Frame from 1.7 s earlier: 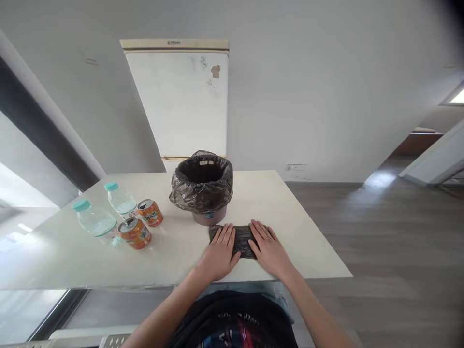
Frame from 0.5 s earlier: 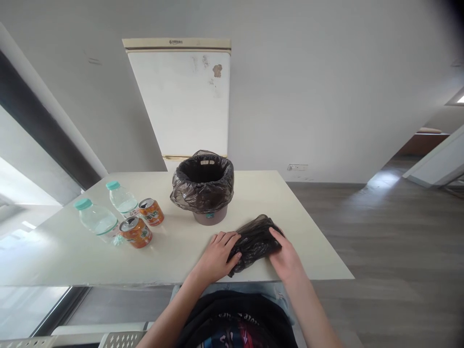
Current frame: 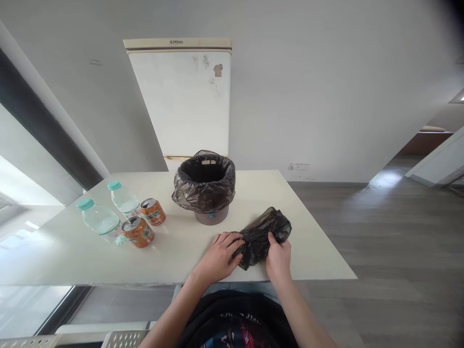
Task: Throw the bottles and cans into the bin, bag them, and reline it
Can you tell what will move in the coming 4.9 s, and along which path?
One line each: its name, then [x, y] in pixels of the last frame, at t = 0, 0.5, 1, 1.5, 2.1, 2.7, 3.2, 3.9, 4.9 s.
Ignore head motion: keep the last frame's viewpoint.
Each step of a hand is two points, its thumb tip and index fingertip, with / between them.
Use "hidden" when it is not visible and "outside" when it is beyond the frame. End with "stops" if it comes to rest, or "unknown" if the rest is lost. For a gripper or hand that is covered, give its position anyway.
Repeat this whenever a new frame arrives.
folded black trash bag: [260, 239] [243, 244] [244, 244] [245, 252] [244, 250] [242, 245] [240, 251] [239, 251] [282, 229]
left hand: [240, 255]/[247, 243] [239, 255]/[241, 256] [240, 256]/[243, 255] [250, 293]/[246, 252] [228, 243]/[231, 240] [242, 270]/[245, 243] [243, 275]/[246, 242] [241, 277]/[244, 242] [240, 270]/[244, 249]
right hand: [269, 229]/[267, 225] [254, 253]/[238, 231] [239, 260]/[233, 236] [255, 280]/[249, 250] [254, 244]/[250, 237] [239, 259]/[232, 239] [241, 255]/[238, 234] [241, 255]/[238, 236] [288, 232]/[285, 227]

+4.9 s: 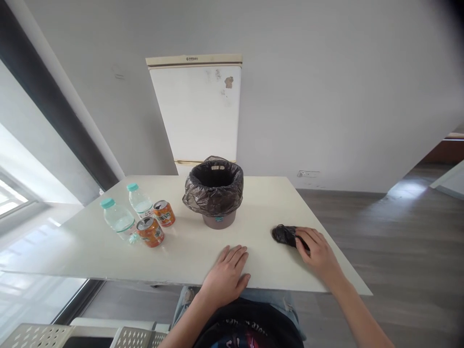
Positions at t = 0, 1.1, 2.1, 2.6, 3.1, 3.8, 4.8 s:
black smartphone: [88, 342] [88, 342] hidden hidden [52, 321] [126, 284] [135, 281]
left hand: [246, 276]/[251, 255] [213, 297]/[227, 287] unknown
right hand: [297, 240]/[293, 235] [290, 246]/[300, 260] [289, 248]/[302, 261] [289, 247]/[300, 260] [289, 247]/[301, 261] [290, 248]/[297, 256] [291, 247]/[297, 256]

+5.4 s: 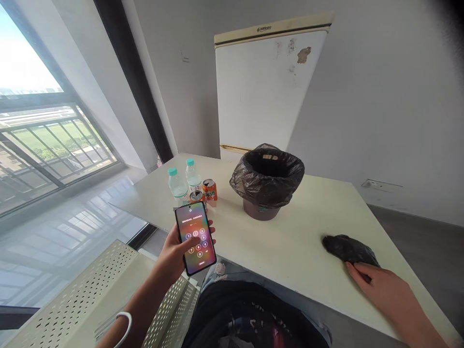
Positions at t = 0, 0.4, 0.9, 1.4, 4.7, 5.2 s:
left hand: [202, 236]/[199, 217] [198, 232]/[198, 216] [180, 220]/[196, 209] [179, 219]/[195, 211] unknown
right hand: [345, 265]/[348, 275] [345, 265]/[349, 276] [345, 266]/[349, 276] [345, 265]/[348, 276] [201, 203]/[208, 207] [166, 177]/[172, 174]

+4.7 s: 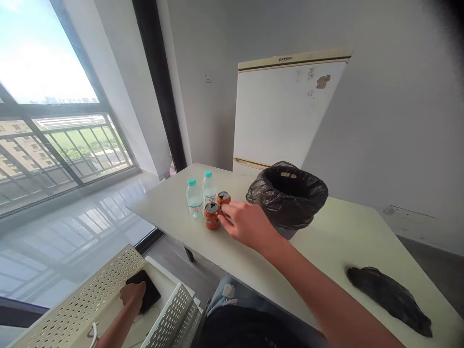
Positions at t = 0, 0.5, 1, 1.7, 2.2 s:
clear bottle with teal cap: [195, 198] [195, 198] [259, 135] [299, 177] hidden
right hand: [221, 216]/[228, 222] [186, 186]/[191, 183] [257, 112]/[268, 114] [294, 164]/[297, 159] [285, 190]/[282, 181]

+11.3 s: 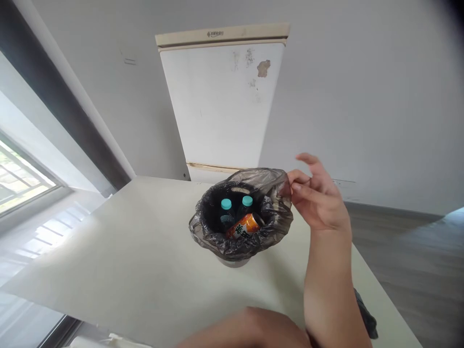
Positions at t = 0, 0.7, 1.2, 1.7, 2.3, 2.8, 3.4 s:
black bin liner: [241, 215] [242, 213] [237, 205] [239, 206] [237, 212] [242, 209] [241, 215]
left hand: outside [204, 242]/[196, 217] [149, 215]/[153, 216] [178, 208]/[183, 198] [175, 196]/[187, 188] [232, 185]/[238, 194] [232, 201]/[246, 198]
right hand: [293, 185]/[295, 157] [288, 183]/[297, 193] [322, 170]/[327, 177] [342, 182]/[347, 170] [298, 182]/[286, 190] [242, 176]/[248, 187] [238, 211]/[235, 217]

